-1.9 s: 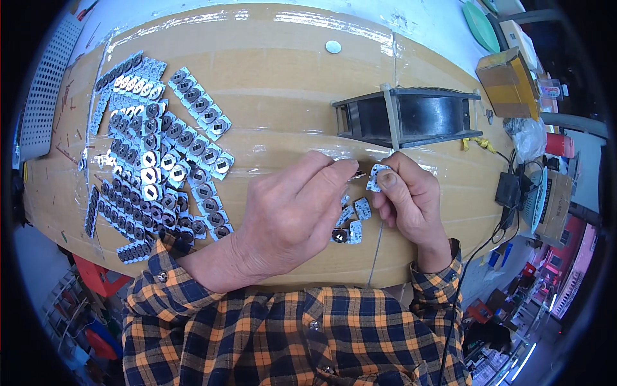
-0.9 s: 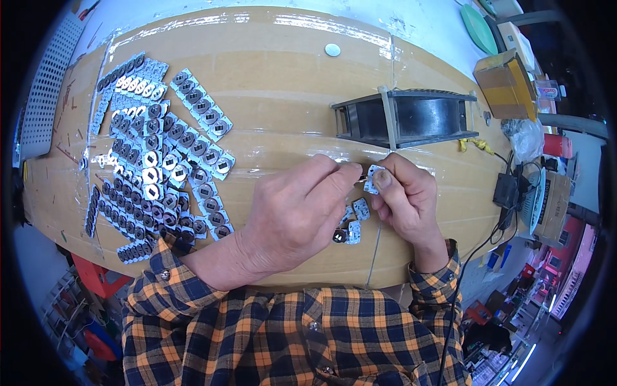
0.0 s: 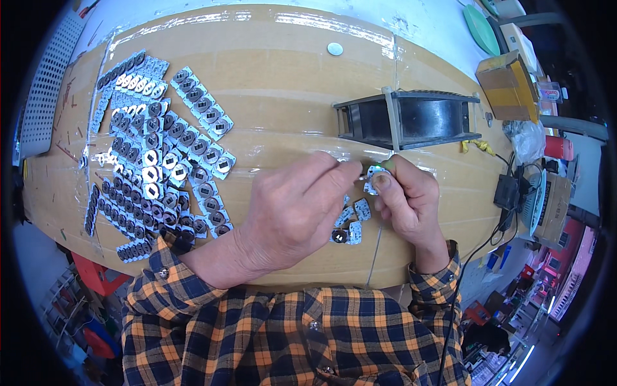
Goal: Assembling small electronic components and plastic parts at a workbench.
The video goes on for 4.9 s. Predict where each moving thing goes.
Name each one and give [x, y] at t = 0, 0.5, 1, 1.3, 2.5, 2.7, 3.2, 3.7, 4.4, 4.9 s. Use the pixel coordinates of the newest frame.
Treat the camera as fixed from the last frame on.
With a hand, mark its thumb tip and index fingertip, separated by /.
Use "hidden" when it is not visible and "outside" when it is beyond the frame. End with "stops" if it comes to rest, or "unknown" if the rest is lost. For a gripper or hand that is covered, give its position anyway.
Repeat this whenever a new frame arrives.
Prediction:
small blue circuit board: hidden hidden [359, 201] [379, 205] [371, 188] hidden hidden hidden hidden hidden
small blue circuit board: hidden hidden hidden hidden hidden [352, 181] [364, 198] [386, 190] [378, 191] [377, 195]
short blue circuit board strip: [361, 178] [347, 181] [331, 199] [344, 213] [324, 186] [321, 182] [339, 195] [341, 196] [356, 190] [350, 197]
silver coin cell battery: hidden [362, 202] hidden hidden hidden [362, 198] [375, 193] [388, 188] hidden hidden
left hand: [335, 192]/[352, 165] [333, 187]/[351, 170] [339, 207]/[346, 200] [352, 214]/[351, 200] [330, 194]/[350, 186] [332, 185]/[351, 171] [352, 199]/[358, 193] [350, 201]/[357, 188] [341, 194]/[352, 181] [336, 200]/[352, 189]
right hand: [379, 176]/[377, 189] [365, 204]/[362, 201] [364, 206]/[360, 205] [381, 198]/[374, 215] [372, 190]/[374, 202] [364, 204]/[362, 199] [367, 202]/[367, 209] [391, 184]/[385, 201] [380, 185]/[380, 206] [380, 187]/[383, 208]

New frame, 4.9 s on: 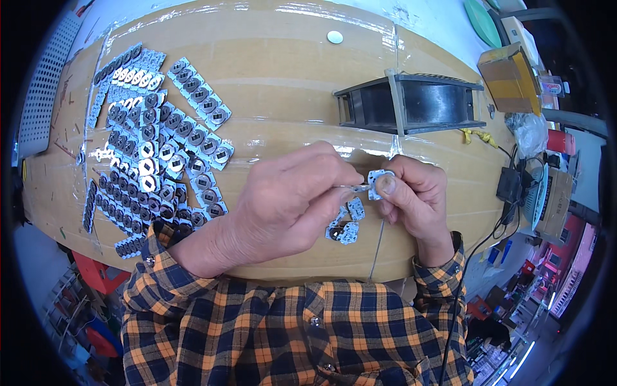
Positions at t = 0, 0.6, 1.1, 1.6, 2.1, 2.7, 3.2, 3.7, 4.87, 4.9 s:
small blue circuit board: [380, 184] [359, 197] stops
small blue circuit board: hidden [367, 184] [368, 196] [387, 203] [380, 186] [383, 167] [381, 162] [378, 164] stops
short blue circuit board strip: [352, 187] [341, 180] [341, 189] [355, 200] [361, 186] [353, 174] [345, 168] [357, 163] stops
left hand: [338, 190]/[355, 178] [344, 185]/[359, 171] [348, 199]/[360, 188] [358, 206]/[366, 196] [346, 191]/[360, 174] [339, 180]/[349, 165] [338, 175]/[351, 159] [345, 170]/[361, 154] stops
right hand: [383, 177]/[386, 200] [373, 195]/[375, 193] [369, 207]/[374, 205] [390, 192]/[387, 213] [384, 181]/[382, 201] [387, 164]/[391, 189] [383, 158]/[392, 181] [379, 160]/[385, 182] [376, 164]/[377, 178] [376, 164]/[377, 178]

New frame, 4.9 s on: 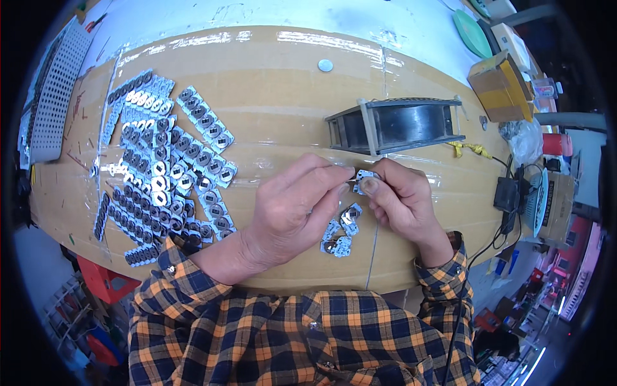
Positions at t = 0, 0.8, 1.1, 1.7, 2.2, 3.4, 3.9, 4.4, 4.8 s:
right hand: [367, 182]/[369, 195] [368, 184]/[364, 190] [372, 178]/[367, 192] [376, 180]/[371, 202] [368, 178]/[372, 187] [368, 177]/[371, 188] [367, 184]/[379, 188] [366, 178]/[367, 184] [367, 172]/[362, 186]

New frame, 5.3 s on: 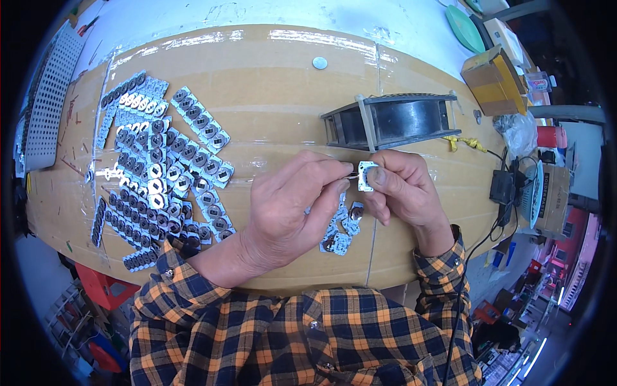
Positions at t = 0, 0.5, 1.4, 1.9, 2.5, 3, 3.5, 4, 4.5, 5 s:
small blue circuit board: [367, 176] [368, 175] [354, 185] [355, 185] [361, 177] [359, 179] [360, 179] [365, 179] stops
short blue circuit board strip: [351, 177] [352, 177] [321, 195] [321, 195] [323, 182] [327, 185] [328, 187] [326, 185] [329, 175] [333, 177]
left hand: [336, 183]/[346, 168] [341, 184]/[346, 171] [345, 195]/[340, 194] [344, 195]/[340, 194] [323, 187]/[336, 168] [335, 191]/[342, 179] [335, 192]/[343, 180] [334, 191]/[338, 176] [326, 185]/[339, 164] [328, 183]/[340, 167]
right hand: [374, 169]/[371, 191] [375, 166]/[377, 190] [368, 184]/[358, 199] [367, 184]/[360, 203] [372, 175]/[368, 193] [370, 176]/[366, 194] [362, 181]/[361, 192] [367, 178]/[367, 191] [370, 175]/[370, 191] [367, 178]/[369, 196]

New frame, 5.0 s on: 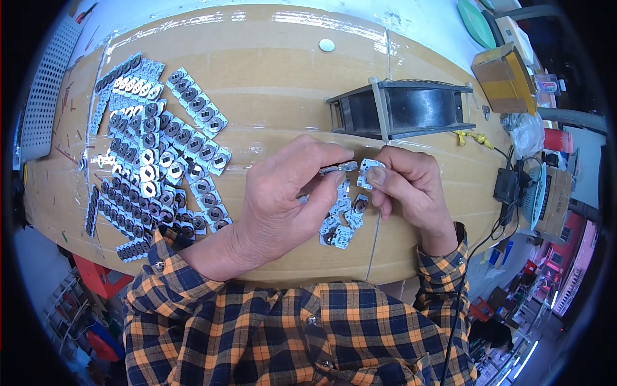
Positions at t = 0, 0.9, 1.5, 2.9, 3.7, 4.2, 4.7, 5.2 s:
small blue circuit board: hidden hidden hidden [363, 192] [367, 189] [370, 177] stops
short blue circuit board strip: [337, 168] [337, 166] [333, 163] [345, 192] [346, 189] [348, 183] [352, 180] [353, 179]
left hand: [332, 173]/[345, 157] [329, 172]/[343, 155] [328, 171]/[340, 154] [343, 199]/[352, 185] [342, 190]/[349, 179] [344, 189]/[350, 174] [342, 182]/[347, 171] [336, 183]/[347, 171]
right hand: [373, 169]/[374, 189] [369, 165]/[371, 176] [368, 169]/[371, 179] [370, 191]/[369, 205] [371, 182]/[370, 196] [378, 165]/[371, 189] [376, 169]/[369, 192] [377, 164]/[375, 192]

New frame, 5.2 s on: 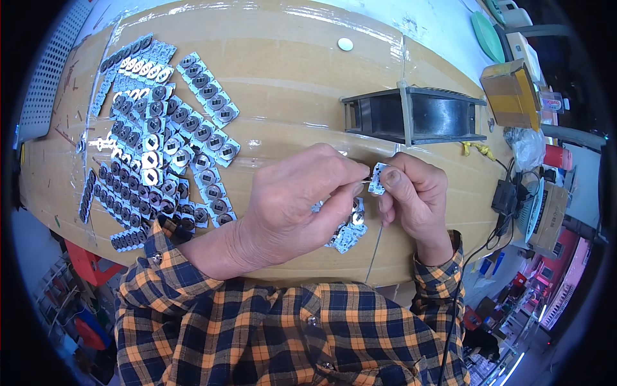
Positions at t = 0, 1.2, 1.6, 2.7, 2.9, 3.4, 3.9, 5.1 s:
short blue circuit board strip: [365, 180] hidden [362, 191] [376, 187] [379, 176] hidden hidden hidden
long blue circuit board strip: [207, 90] [207, 90] [207, 90] [207, 90] [207, 90] [207, 90] [222, 98] [322, 135]
left hand: [347, 183]/[360, 172] [347, 189]/[359, 182] [353, 196]/[361, 186] [364, 189]/[374, 178] [365, 191]/[368, 171] [350, 212]/[346, 202] [216, 95]/[228, 82] [327, 154]/[331, 118]
right hand: [389, 167]/[383, 194] [384, 170]/[378, 192] [386, 180]/[382, 193] [391, 173]/[382, 203] [395, 161]/[382, 194] [400, 163]/[392, 186] [388, 166]/[385, 186] [382, 177]/[373, 192]

